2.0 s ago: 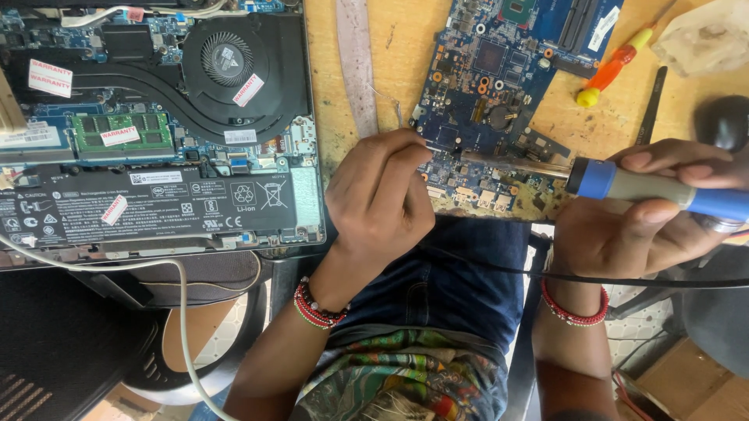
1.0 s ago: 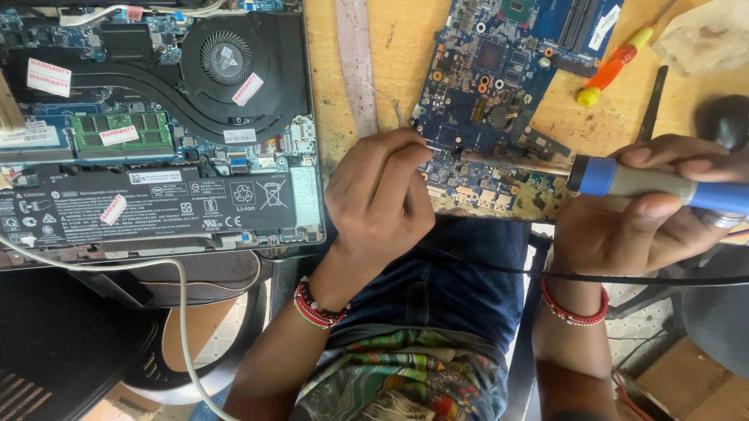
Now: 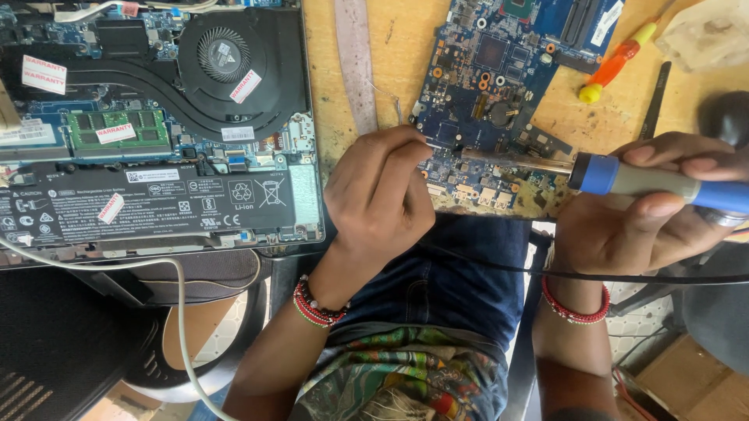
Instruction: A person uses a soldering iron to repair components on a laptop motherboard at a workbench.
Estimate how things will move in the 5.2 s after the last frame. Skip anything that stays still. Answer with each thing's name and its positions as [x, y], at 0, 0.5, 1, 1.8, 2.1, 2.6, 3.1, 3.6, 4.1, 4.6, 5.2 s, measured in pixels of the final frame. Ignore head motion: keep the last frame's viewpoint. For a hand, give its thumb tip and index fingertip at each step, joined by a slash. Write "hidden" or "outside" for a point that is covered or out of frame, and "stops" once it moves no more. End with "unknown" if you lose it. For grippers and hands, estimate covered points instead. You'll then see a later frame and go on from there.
blue and grey soldering iron: [633, 179] [637, 179] [634, 180] [632, 179] [630, 181] [621, 203] [625, 198] [628, 197] [627, 195] [624, 197] [615, 211]
right hand: [666, 197]/[689, 175] [672, 197]/[699, 176] [667, 199]/[692, 173] [666, 195]/[690, 176] [664, 195]/[686, 179] [645, 234]/[696, 218] [654, 222]/[687, 209] [662, 217]/[691, 204] [662, 215]/[690, 200] [657, 214]/[689, 203] [635, 237]/[673, 225]

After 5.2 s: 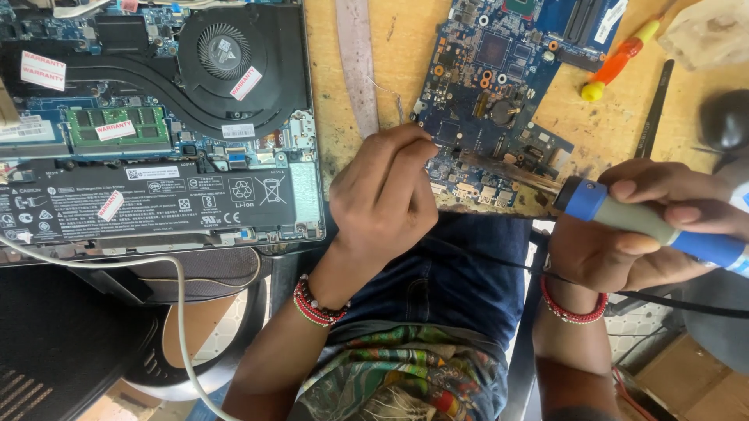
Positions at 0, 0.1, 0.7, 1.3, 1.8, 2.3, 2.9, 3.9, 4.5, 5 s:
blue and grey soldering iron: [617, 210] [617, 210] [626, 208] [625, 207] [622, 208] [622, 209] [625, 208] [626, 195] [629, 191] [635, 192]
right hand: [637, 236]/[675, 225] [638, 235]/[674, 222] [662, 241]/[717, 232] [659, 242]/[712, 224] [658, 236]/[686, 214] [657, 242]/[696, 219] [662, 242]/[701, 226] [663, 221]/[692, 198] [666, 214]/[695, 192] [673, 217]/[706, 198]

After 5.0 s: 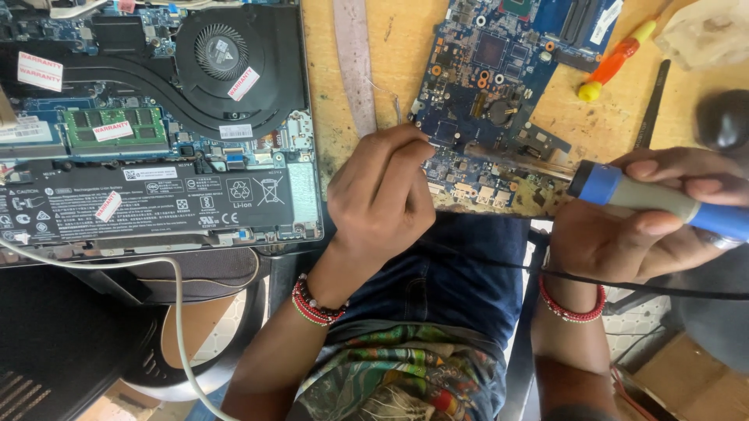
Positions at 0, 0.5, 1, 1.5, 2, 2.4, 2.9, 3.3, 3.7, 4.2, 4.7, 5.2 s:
blue and grey soldering iron: [631, 192] [699, 187] [697, 178] [641, 172] [645, 179] [666, 181] [676, 176] [701, 165] [694, 152] [729, 183] [709, 162] [622, 204]
blue laptop motherboard: [494, 83] [500, 95] [498, 105] [496, 104] [504, 102] [503, 88] [511, 99] [505, 87] [513, 52] [512, 44] stops
left hand: [401, 142]/[431, 152] [395, 158]/[423, 160] [385, 170]/[417, 180] [381, 168]/[420, 180] [384, 178]/[425, 184] [398, 169]/[429, 166] [443, 209]/[464, 151] [468, 204]/[455, 145] [490, 187]/[461, 136] [416, 145]/[439, 132] [396, 152]/[429, 141] [386, 163]/[412, 160]
right hand: [668, 216]/[701, 197] [669, 211]/[711, 219] [655, 189]/[699, 169] [611, 182]/[643, 169] [613, 194]/[648, 181] [643, 201]/[678, 183] [656, 200]/[690, 181] [678, 192]/[706, 175] [675, 178]/[705, 171] [730, 219]/outside [716, 197]/outside [654, 231]/[694, 200]

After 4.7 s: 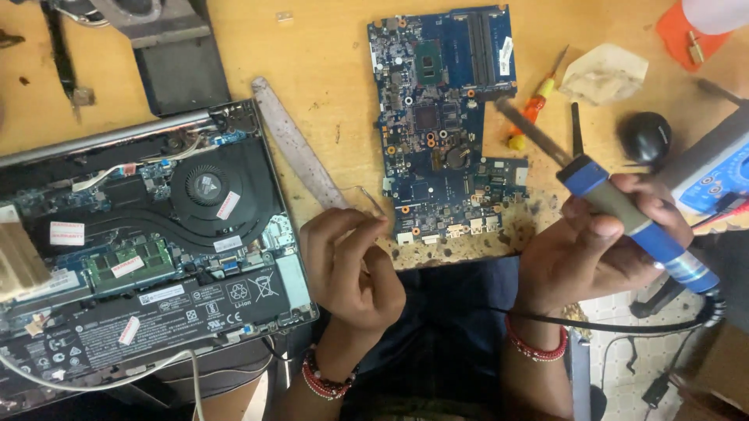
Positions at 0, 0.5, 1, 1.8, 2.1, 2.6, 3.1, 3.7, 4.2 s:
blue and grey soldering iron: [604, 196] [567, 231] [569, 235] [584, 227] [581, 231] [595, 240] [597, 242] [608, 227] [600, 227]
left hand: [362, 234]/[384, 223] [356, 245]/[375, 240] [363, 237]/[385, 234] [388, 221]/[400, 209] [390, 223]/[397, 209] [385, 226]/[402, 213] [388, 219]/[404, 213] [384, 222]/[399, 212] [391, 219]/[383, 215]
right hand: [616, 224]/[647, 210] [598, 251]/[622, 217] [597, 253]/[623, 221] [613, 249]/[633, 234] [613, 252]/[631, 232] [637, 268]/[672, 235] [647, 275]/[686, 244] [643, 255]/[679, 243] [599, 259]/[648, 261]

